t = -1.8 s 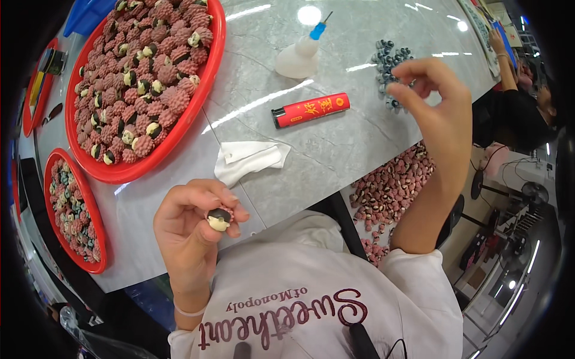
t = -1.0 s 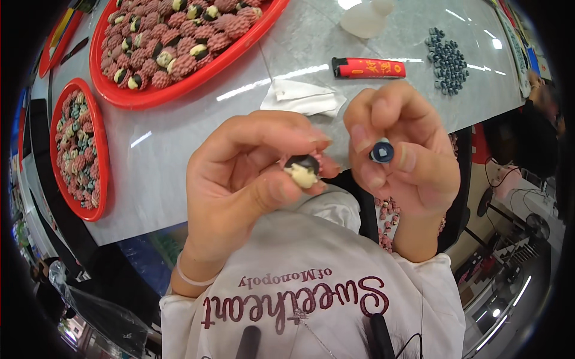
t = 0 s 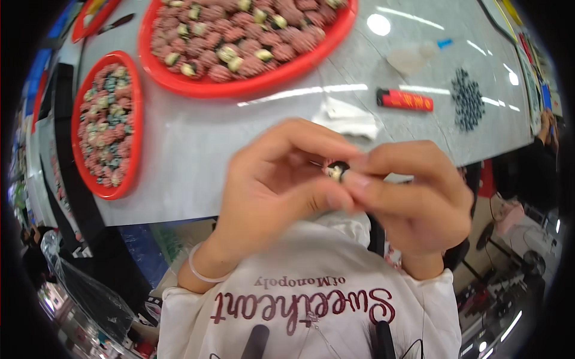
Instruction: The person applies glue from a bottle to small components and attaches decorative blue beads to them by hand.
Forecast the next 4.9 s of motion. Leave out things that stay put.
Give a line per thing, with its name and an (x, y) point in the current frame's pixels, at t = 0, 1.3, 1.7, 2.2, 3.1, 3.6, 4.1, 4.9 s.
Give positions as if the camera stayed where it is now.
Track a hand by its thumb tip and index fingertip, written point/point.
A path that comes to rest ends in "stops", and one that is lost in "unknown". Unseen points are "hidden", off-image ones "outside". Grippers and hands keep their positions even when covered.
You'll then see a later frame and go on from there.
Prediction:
glue bottle with blue needle tip: (412, 58) (461, 121) (457, 145) (452, 176) (404, 67) (408, 69) stops
pink-haired figurine head: hidden (306, 141) (328, 148) (337, 159) (331, 159) (334, 160) (344, 167) (370, 192)
small blue bead-like figurine body: hidden hidden hidden hidden hidden hidden (442, 149) (390, 193)
left hand: (344, 195)/(341, 146) (295, 128)/(314, 113) (331, 160)/(326, 121) (346, 179)/(336, 136) (331, 175)/(322, 142) (337, 174)/(328, 140) (345, 186)/(338, 140) (374, 218)/(351, 164)
right hand: (344, 200)/(358, 184) (471, 133)/(458, 86) (472, 176)/(461, 107) (444, 207)/(471, 133) (412, 83)/(433, 58) (459, 99)/(462, 91) (451, 166)/(454, 138) (379, 216)/(413, 183)

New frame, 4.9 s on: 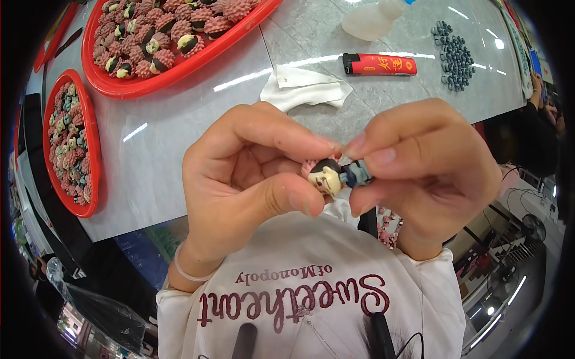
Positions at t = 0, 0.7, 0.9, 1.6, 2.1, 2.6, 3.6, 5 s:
glue bottle with blue needle tip: (371, 20) (371, 20) (371, 20) (371, 20) (376, 5) (447, 109) (439, 157) (377, 9)
pink-haired figurine head: hidden hidden hidden hidden (252, 111) (272, 134) (284, 137) (289, 135)
small blue bead-like figurine body: (356, 174) (95, 122) hidden hidden hidden hidden hidden hidden
left hand: (325, 218)/(300, 142) (103, 143)/(95, 90) (65, 145)/(61, 127) outside (281, 156)/(255, 83) (267, 145)/(277, 109) (287, 154)/(282, 106) (281, 150)/(280, 108)
right hand: (346, 204)/(386, 158) (373, 256)/(377, 136) (441, 172)/(415, 100) (449, 114)/(449, 100) (379, 42)/(379, 6) (477, 143)/(443, 67) (436, 223)/(485, 110) (482, 81)/(469, 50)

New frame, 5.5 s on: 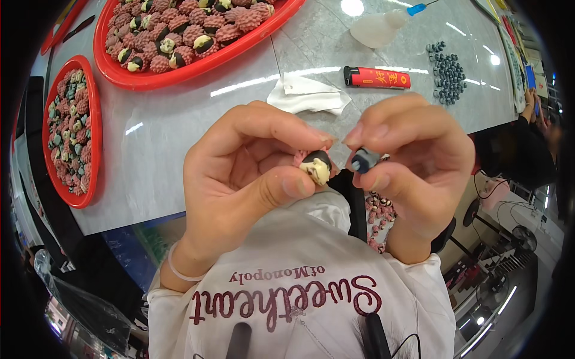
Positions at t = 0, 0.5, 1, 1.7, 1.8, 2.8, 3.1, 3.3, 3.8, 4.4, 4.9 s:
glue bottle with blue needle tip: (377, 29) (377, 29) (377, 29) (379, 32) (370, 33) (435, 111) (443, 148) (457, 137) (384, 32) (379, 32) (379, 32)
pink-haired figurine head: hidden hidden hidden outside outside (296, 134) (298, 136) (296, 136) (294, 139) (297, 144) (327, 157)
small blue bead-like figurine body: (364, 161) (334, 171) hidden hidden hidden hidden hidden hidden hidden hidden hidden
small blue bead-like figurine body: hidden hidden hidden hidden hidden hidden hidden hidden hidden (463, 43) (380, 150)
left hand: (317, 189)/(297, 131) (318, 214)/(303, 145) (60, 117)/(59, 98) outside (278, 21)/outside (298, 145)/(299, 106) (293, 148)/(298, 109) (290, 150)/(302, 111) (286, 149)/(287, 119) (297, 152)/(293, 123) (330, 174)/(310, 122)
right hand: (366, 184)/(377, 146) (330, 183)/(362, 169) (422, 190)/(413, 128) (409, 57)/(410, 35) (397, 53)/(398, 30) (475, 161)/(448, 83) (448, 194)/(475, 106) (489, 174)/(483, 97) (378, 50)/(397, 21) (467, 49)/(462, 37) (401, 160)/(387, 128)

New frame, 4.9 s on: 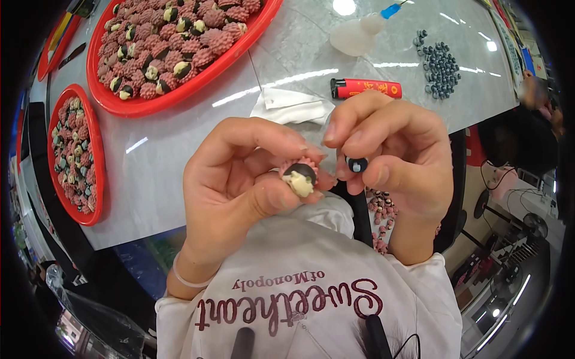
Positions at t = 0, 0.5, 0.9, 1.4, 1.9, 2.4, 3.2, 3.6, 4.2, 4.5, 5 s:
glue bottle with blue needle tip: (356, 35) (356, 35) (356, 35) (356, 35) (356, 35) (356, 35) (425, 110) (399, 137) (451, 129) (364, 29) (346, 36)
pink-haired figurine head: (299, 177) (303, 188) (272, 168) hidden hidden hidden hidden hidden hidden hidden hidden
small blue bead-like figurine body: (357, 164) (327, 186) (285, 171) hidden hidden hidden hidden hidden hidden hidden hidden
left hand: (296, 197)/(286, 140) (306, 218)/(290, 162) (290, 189)/(282, 138) (77, 161)/(67, 141) outside outside (271, 177)/(260, 131) (267, 179)/(272, 131) (268, 177)/(276, 132) (261, 173)/(265, 138) (265, 173)/(266, 140)
right hand: (377, 173)/(365, 140) (335, 192)/(354, 182) (297, 206)/(312, 180) (416, 149)/(400, 113) (435, 126)/(430, 114) (433, 56)/(424, 44) (453, 140)/(435, 70) (445, 173)/(426, 96) (473, 172)/(463, 96) (367, 51)/(389, 16) (429, 18)/(430, 15)

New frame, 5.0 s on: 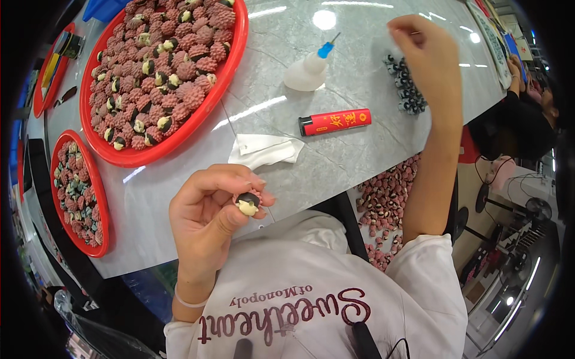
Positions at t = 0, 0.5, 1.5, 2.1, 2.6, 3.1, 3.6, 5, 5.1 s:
glue bottle with blue needle tip: (306, 72) (306, 72) (306, 72) (306, 72) (306, 72) (306, 72) (306, 72) (397, 126) (395, 146)
pink-haired figurine head: (248, 203) (248, 212) (271, 237) (223, 228) hidden hidden hidden hidden hidden
pink-haired figurine head: hidden hidden hidden hidden hidden hidden hidden (176, 201) (211, 210)
small blue bead-like figurine body: hidden (357, 175) (296, 230) (242, 227) hidden hidden hidden hidden hidden
left hand: (240, 216)/(242, 184) (238, 227)/(243, 187) (264, 257)/(262, 204) (235, 252)/(231, 195) (75, 197)/(66, 181) (62, 173)/(54, 154) (137, 19)/(139, 11) (184, 216)/(172, 173) (218, 229)/(210, 181)
right hand: (397, 32)/(399, 28) (377, 184)/(357, 146) (295, 249)/(311, 228) (273, 261)/(265, 226) (315, 179)/(321, 156) (344, 153)/(346, 145) (393, 126)/(393, 113) (394, 150)/(402, 91) (402, 182)/(405, 101)

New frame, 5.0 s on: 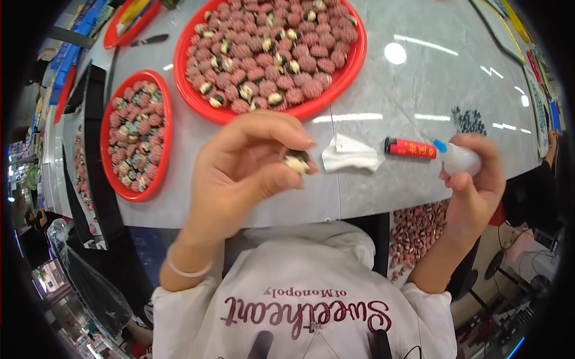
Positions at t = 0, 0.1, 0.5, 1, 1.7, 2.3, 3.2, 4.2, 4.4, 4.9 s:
glue bottle with blue needle tip: (460, 159) (459, 170) (431, 173) (431, 208) (414, 97) stops
pink-haired figurine head: (296, 162) (317, 181) (332, 183) (334, 185) (325, 182) (331, 187) (352, 215) hidden hidden hidden
small blue bead-like figurine body: hidden hidden hidden hidden hidden (459, 146) (367, 218) hidden hidden hidden
left hand: (301, 176)/(301, 138) (322, 198)/(321, 158) (329, 199)/(335, 161) (335, 198)/(335, 166) (321, 191)/(321, 166) (326, 193)/(326, 169) (348, 239)/(340, 193) (131, 130)/(130, 114) (121, 119)/(121, 106) outside
right hand: (455, 175)/(465, 136) (460, 195)/(467, 143) (461, 185)/(443, 142) (430, 236)/(463, 183) (417, 112)/(433, 91) (461, 151)/(465, 133) (361, 228)/(384, 217) (393, 190)/(394, 168) (411, 180)/(411, 167) (437, 184)/(434, 175)

